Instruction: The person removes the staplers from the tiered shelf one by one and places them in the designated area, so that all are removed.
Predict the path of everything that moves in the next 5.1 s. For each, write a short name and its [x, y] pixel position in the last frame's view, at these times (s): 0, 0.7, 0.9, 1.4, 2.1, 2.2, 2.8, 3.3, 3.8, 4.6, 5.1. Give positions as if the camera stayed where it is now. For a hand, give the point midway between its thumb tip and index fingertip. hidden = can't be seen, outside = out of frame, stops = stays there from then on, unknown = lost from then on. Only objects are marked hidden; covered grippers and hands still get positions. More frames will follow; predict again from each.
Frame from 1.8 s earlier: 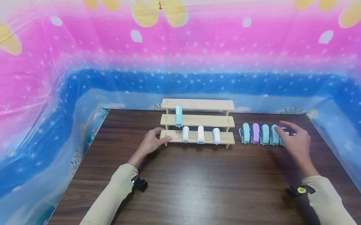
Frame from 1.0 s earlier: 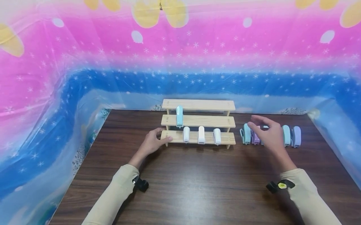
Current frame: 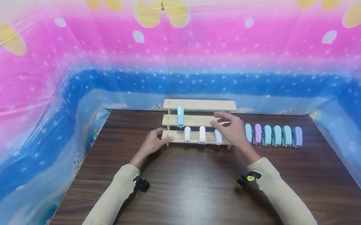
mint green stapler: [180, 116] [180, 116] [180, 116] [181, 116] [181, 116] [181, 116] [180, 117] [182, 117] [192, 116] [208, 117] [219, 116]
right hand: [208, 117] [187, 116] [184, 115] [178, 116] [177, 116] [177, 116] [177, 117] [178, 118] [188, 118] [203, 119] [214, 117]

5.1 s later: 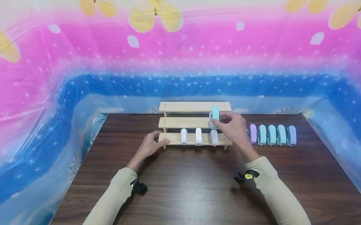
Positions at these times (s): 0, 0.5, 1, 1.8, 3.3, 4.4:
mint green stapler: [215, 117] [227, 118] [240, 120] [261, 123] [307, 128] [302, 136]
right hand: [209, 118] [221, 118] [235, 119] [256, 122] [298, 127] [296, 134]

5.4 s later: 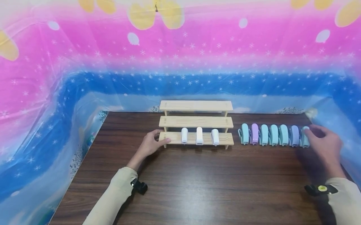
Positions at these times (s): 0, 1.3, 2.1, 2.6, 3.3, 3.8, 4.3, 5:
right hand: [298, 126] [243, 128] [219, 134] [211, 134] [210, 134] [209, 135] [209, 134] [216, 133]

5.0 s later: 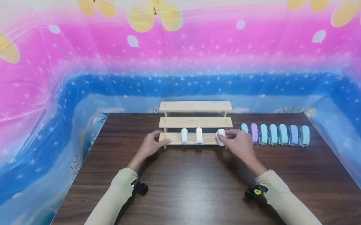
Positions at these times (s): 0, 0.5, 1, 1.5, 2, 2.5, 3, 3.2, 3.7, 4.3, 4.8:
small white stapler: [221, 137] [230, 138] [242, 143] [251, 147] [254, 153] stops
right hand: [216, 134] [225, 134] [237, 138] [245, 143] [247, 148] [248, 151] [250, 146] [249, 141] [235, 135] [218, 130] [204, 131]

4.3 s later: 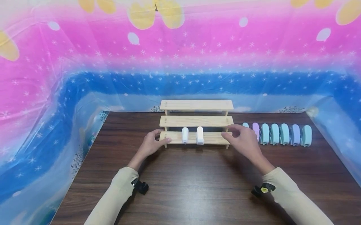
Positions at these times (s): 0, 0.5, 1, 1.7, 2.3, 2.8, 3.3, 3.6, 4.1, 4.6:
small white stapler: [200, 135] [200, 135] [200, 135] [200, 135] [200, 135] [201, 138] [207, 138] [211, 137] [221, 137] [234, 137]
right hand: [219, 129] [205, 130] [197, 131] [195, 133] [195, 133] [197, 134] [202, 134] [206, 134] [215, 133] [229, 133]

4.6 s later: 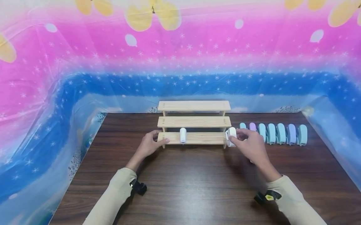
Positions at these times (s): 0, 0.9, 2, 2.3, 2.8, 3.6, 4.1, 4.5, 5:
small white stapler: [231, 137] [256, 140] [266, 151] [266, 153] stops
right hand: [226, 133] [250, 136] [261, 145] [261, 148] [260, 149] [256, 138] [233, 133] [215, 132] [197, 130]

